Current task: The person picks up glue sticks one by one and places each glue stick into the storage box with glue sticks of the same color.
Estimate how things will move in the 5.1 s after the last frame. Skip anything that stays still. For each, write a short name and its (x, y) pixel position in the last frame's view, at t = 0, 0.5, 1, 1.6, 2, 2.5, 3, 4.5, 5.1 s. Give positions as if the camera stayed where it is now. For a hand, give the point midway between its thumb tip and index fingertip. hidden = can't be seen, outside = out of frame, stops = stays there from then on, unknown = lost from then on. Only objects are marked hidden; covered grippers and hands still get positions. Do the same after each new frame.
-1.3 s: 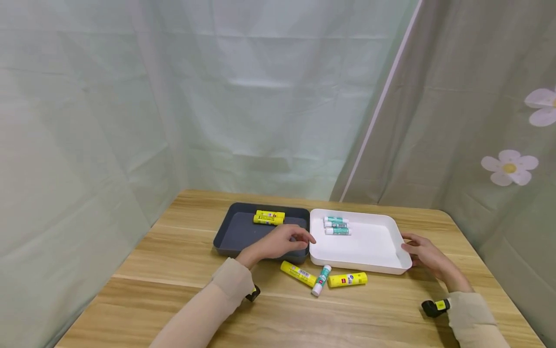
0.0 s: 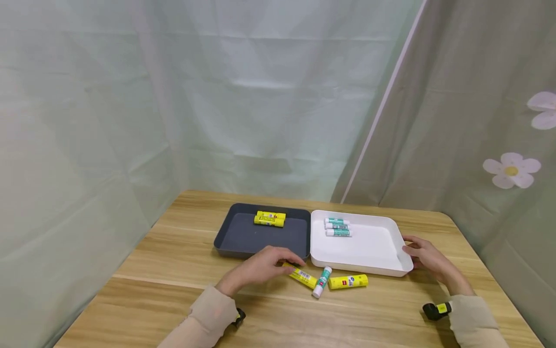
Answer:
yellow glue stick: (301, 276) (300, 277) (299, 278) (298, 278) (297, 279) (298, 279) (296, 278) (283, 255) (271, 234)
left hand: (290, 269) (289, 276) (288, 279) (286, 280) (286, 280) (286, 281) (285, 280) (272, 255) (259, 236)

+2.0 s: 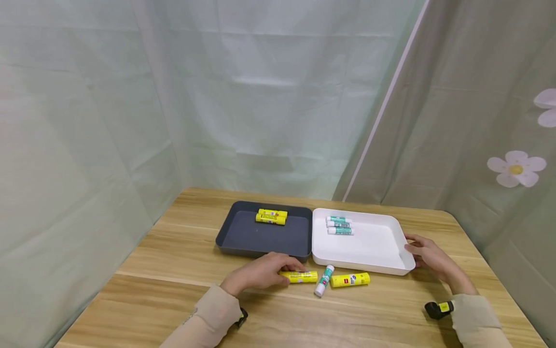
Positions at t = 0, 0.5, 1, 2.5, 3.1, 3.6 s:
yellow glue stick: (299, 277) (300, 277) (297, 276) (285, 253) (273, 232) (269, 223)
left hand: (288, 278) (287, 279) (286, 278) (273, 253) (261, 234) (257, 224)

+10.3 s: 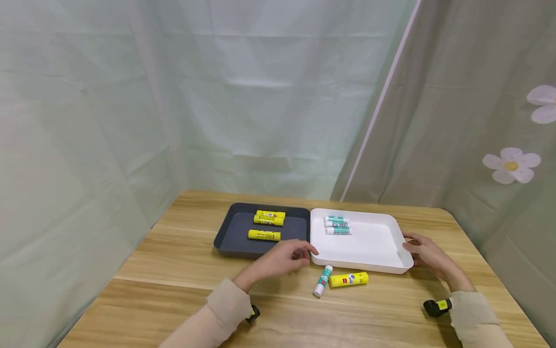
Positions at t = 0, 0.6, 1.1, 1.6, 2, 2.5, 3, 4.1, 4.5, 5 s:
white and green glue stick: (322, 280) (322, 280) (324, 280) (319, 277) (315, 279) (312, 281) (313, 283) (317, 280) (325, 269) (333, 246)
left hand: (304, 260) (313, 278) (317, 291) (309, 289) (300, 289) (302, 285) (302, 286) (308, 282) (315, 271) (323, 247)

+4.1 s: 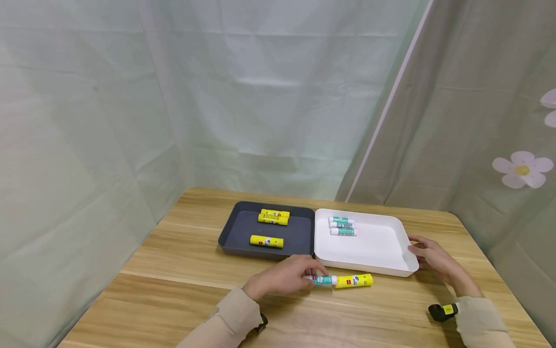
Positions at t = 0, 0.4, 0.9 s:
white and green glue stick: (321, 280) (329, 270) (338, 247)
left hand: (312, 282) (318, 271) (327, 248)

